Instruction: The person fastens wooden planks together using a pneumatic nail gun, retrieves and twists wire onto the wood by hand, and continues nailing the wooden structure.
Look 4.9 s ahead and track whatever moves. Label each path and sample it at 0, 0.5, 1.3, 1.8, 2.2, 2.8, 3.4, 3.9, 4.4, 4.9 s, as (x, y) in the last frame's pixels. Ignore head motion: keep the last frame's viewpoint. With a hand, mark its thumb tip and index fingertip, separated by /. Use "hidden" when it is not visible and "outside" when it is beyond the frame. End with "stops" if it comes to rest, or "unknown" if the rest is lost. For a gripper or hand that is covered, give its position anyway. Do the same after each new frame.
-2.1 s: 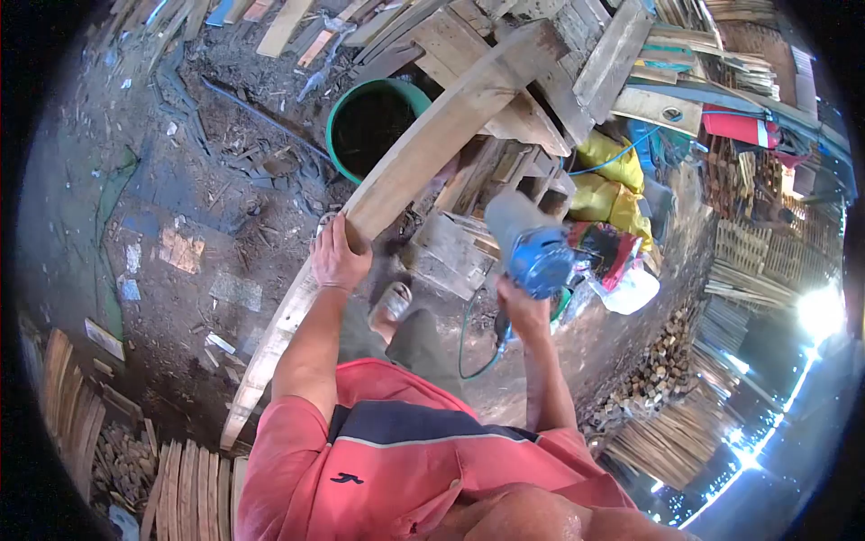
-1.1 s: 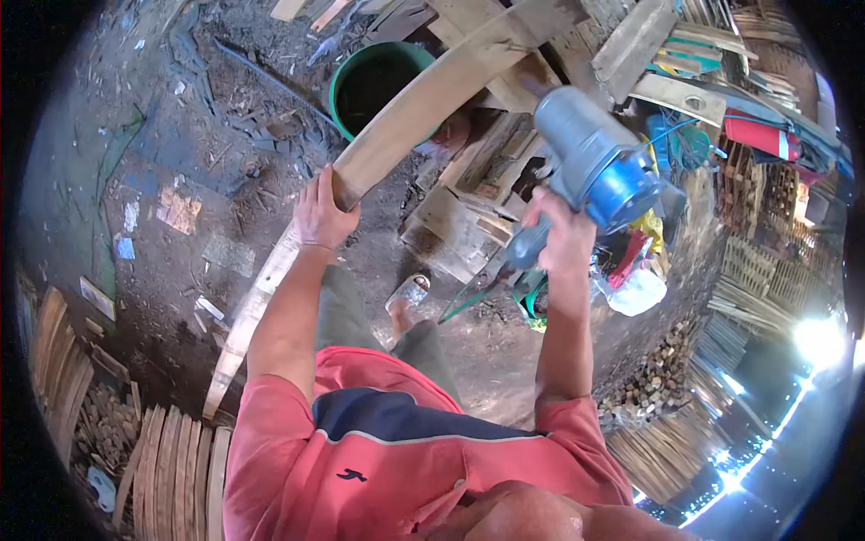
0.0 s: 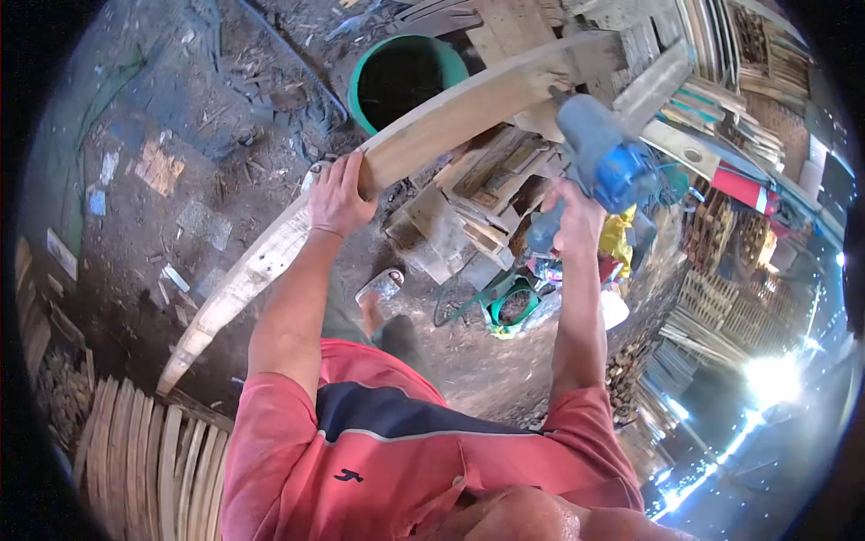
long wooden plank: (374, 165) (377, 164) (375, 165) (372, 166) (373, 167) (374, 169) (383, 165) (363, 167) (379, 163) (378, 122)
blue and grey pneumatic nail gun: (601, 160) (615, 159) (630, 156) (633, 128) (645, 123) (620, 77) (561, 258) (531, 234) stops
left hand: (372, 189)/(357, 146) (372, 192)/(358, 147) (372, 192)/(359, 146) (371, 191)/(359, 147) (370, 190)/(358, 147) (372, 192)/(359, 147) (382, 189)/(368, 148) (365, 190)/(345, 151) (381, 191)/(362, 146) (376, 93)/(375, 88)
right hand: (559, 177)/(563, 170) (569, 178)/(569, 184) (586, 182)/(586, 184) (600, 166)/(600, 168) (616, 166)/(616, 173) (639, 127)/(643, 114) (544, 273)/(549, 270) (516, 247)/(529, 247) (480, 114)/(500, 101) (461, 75)/(469, 70)

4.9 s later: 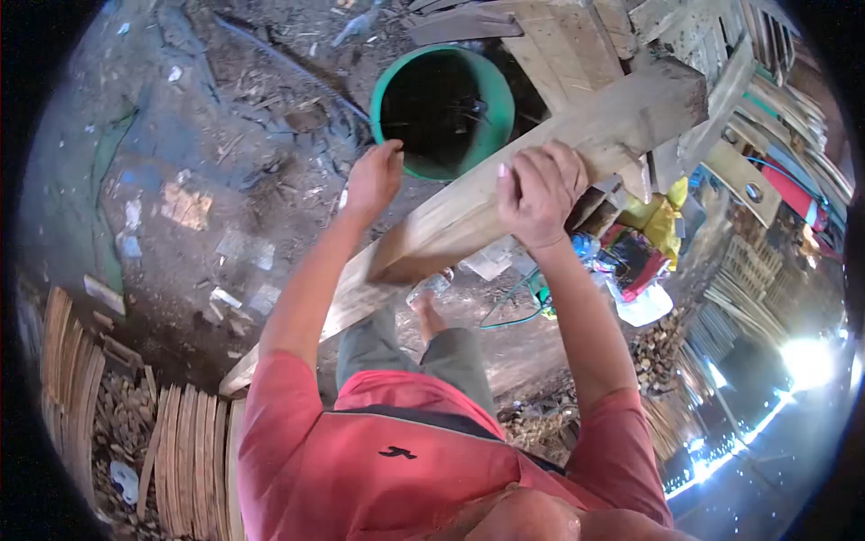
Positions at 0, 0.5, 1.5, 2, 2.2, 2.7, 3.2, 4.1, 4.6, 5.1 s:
long wooden plank: (412, 250) (471, 186) (493, 241) (502, 201) (509, 195) (515, 192) (509, 155) (515, 145) (503, 174) (491, 157)
short rusty metal rod: hidden hidden (542, 154) (608, 172) (615, 168) (622, 158) (628, 164) (642, 183) (634, 167) (631, 159)
left hand: (403, 156)/(400, 145) (439, 113)/(444, 105) (536, 193)/(541, 166) (596, 188)/(588, 173) (603, 182)/(598, 166) (612, 170)/(605, 154) (623, 181)/(623, 185) (636, 184)/(632, 200) (637, 182)/(613, 186) (628, 172)/(632, 177)
right hand: (506, 166)/(516, 159) (502, 172)/(511, 158) (510, 182)/(523, 166) (439, 232)/(438, 211) (437, 232)/(439, 211) (444, 233)/(453, 211) (439, 221)/(451, 211) (442, 217)/(451, 203) (429, 222)/(427, 203) (455, 210)/(464, 194)

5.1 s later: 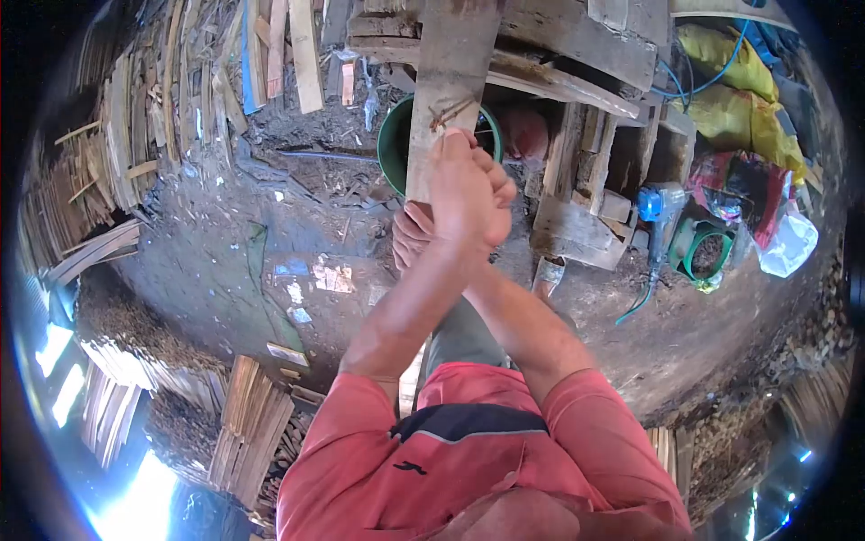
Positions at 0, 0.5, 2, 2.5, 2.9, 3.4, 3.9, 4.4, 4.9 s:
long wooden plank: (424, 183) (433, 190) (428, 184) (428, 174) (434, 189) (430, 222) (436, 222) (429, 217) (423, 224)
blue and grey pneumatic nail gun: (661, 211) (661, 211) (661, 211) (661, 211) (661, 211) (661, 211) (661, 211) (654, 209) (596, 270)
short rusty metal rod: (441, 124) (440, 120) (451, 111) (443, 148) hidden hidden hidden hidden hidden
left hand: (455, 135)/(463, 136) (482, 100)/(489, 107) (496, 72)/(503, 69) (456, 164)/(467, 175) (457, 276)/(470, 281) (407, 213)/(389, 193) (433, 223)/(403, 216) (421, 220)/(394, 215) (426, 229)/(398, 217)
right hand: (414, 236)/(411, 222) (420, 208)/(428, 224) (409, 240)/(404, 224) (406, 241)/(409, 227) (403, 246)/(410, 233) (463, 248)/(474, 233) (637, 251)/(659, 243) (644, 230)/(657, 221) (570, 313)/(576, 310)

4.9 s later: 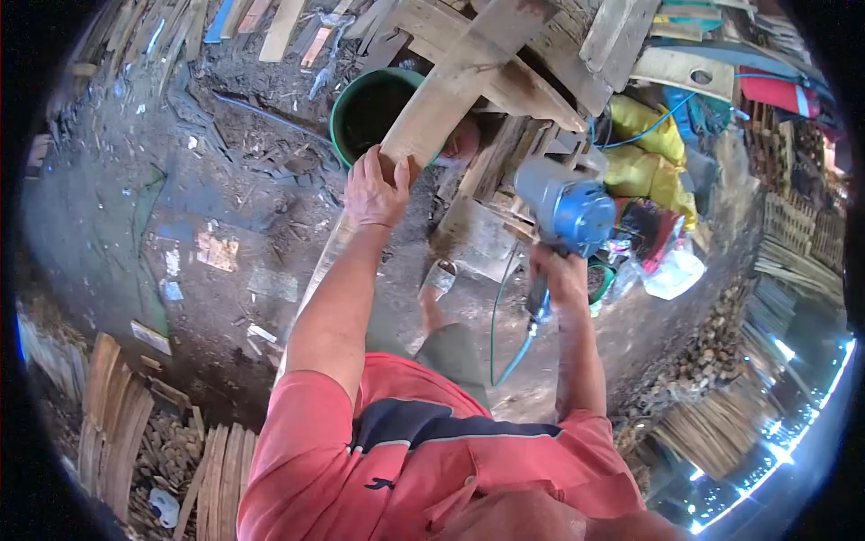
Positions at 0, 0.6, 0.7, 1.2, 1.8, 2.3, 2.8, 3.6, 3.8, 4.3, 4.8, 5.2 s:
blue and grey pneumatic nail gun: (565, 210) (561, 98) (562, 99) (568, 94) (506, 19) (542, 27) (554, 127) (538, 83) (590, 86) (555, 108) (557, 95) (572, 186)
right hand: (536, 248)/(539, 249) (530, 164)/(534, 159) (530, 166)/(534, 157) (531, 165)/(536, 144) (521, 76)/(555, 67) (537, 92)/(563, 100) (513, 174)/(522, 170) (511, 139)/(525, 131) (544, 148)/(554, 141) (515, 161)/(522, 152) (523, 148)/(527, 151) (533, 233)/(536, 233)

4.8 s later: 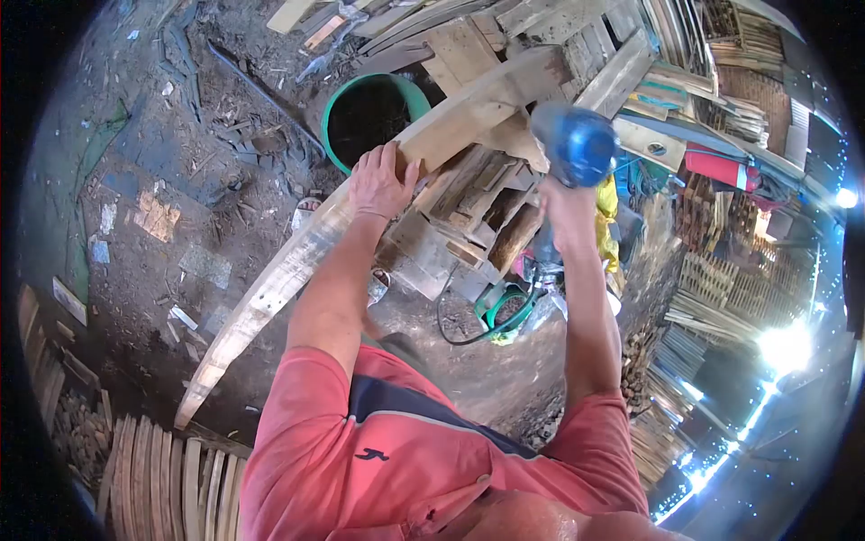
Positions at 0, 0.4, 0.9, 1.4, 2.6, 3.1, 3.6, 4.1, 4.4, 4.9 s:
long wooden plank: (409, 151) (412, 155) (418, 157) (411, 161) (412, 155) (356, 175) (375, 140) (366, 158) (376, 176) (423, 161)
blue and grey pneumatic nail gun: (573, 146) (560, 212) (529, 257) (509, 268) (512, 243) stops
thin bent metal rod: hidden hidden hidden hidden hidden hidden hidden (370, 113) (333, 101) (459, 128)
left hand: (416, 166)/(396, 143) (419, 163)/(398, 140) (421, 163)/(401, 142) (422, 162)/(390, 142) (418, 163)/(399, 153) (360, 123)/(358, 130) (365, 138)/(362, 137) (364, 126)/(361, 127) (336, 116)/(339, 122) (439, 156)/(440, 156)
right hand: (540, 176)/(541, 179) (525, 242)/(525, 243) (504, 282)/(505, 291) (506, 290)/(512, 285) (470, 180)/(485, 174) (412, 114)/(417, 110) (410, 121)/(417, 112) (414, 117)/(420, 115) (418, 120)/(424, 119) (432, 150)/(463, 155)

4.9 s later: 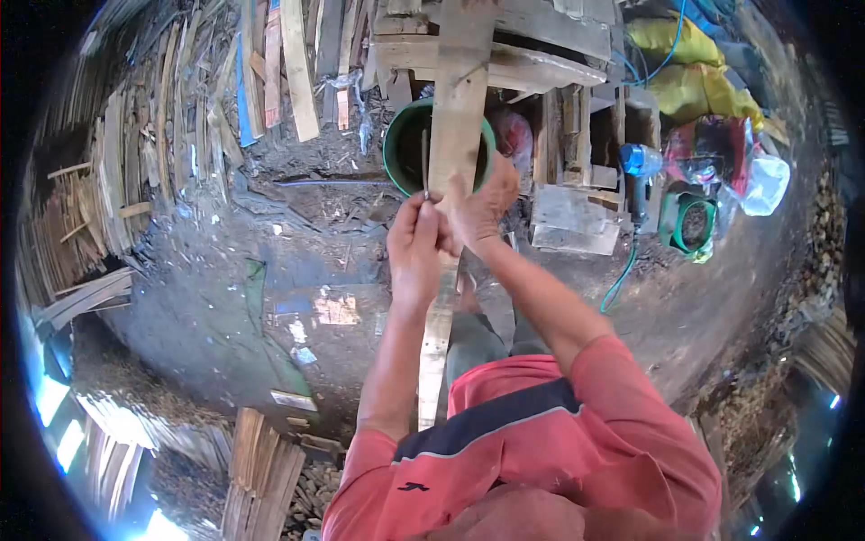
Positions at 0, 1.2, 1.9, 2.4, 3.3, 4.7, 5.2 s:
long wooden plank: (450, 189) (444, 195) (440, 183) (450, 169) (451, 171) (439, 224) (427, 289)
thin bent metal rod: (424, 162) (479, 103) (455, 77) (452, 85) (444, 98) (404, 164) hidden
left hand: (424, 205)/(433, 198) (497, 122)/(502, 119) (477, 92)/(476, 92) (484, 76)/(491, 72) (439, 108)/(445, 122) (402, 198)/(388, 189) (395, 359)/(386, 341)
right hand: (450, 174)/(481, 153) (461, 179)/(478, 163) (459, 180)/(473, 165) (458, 162)/(463, 157) (453, 165)/(474, 158) (458, 163)/(465, 163) (440, 196)/(465, 172)

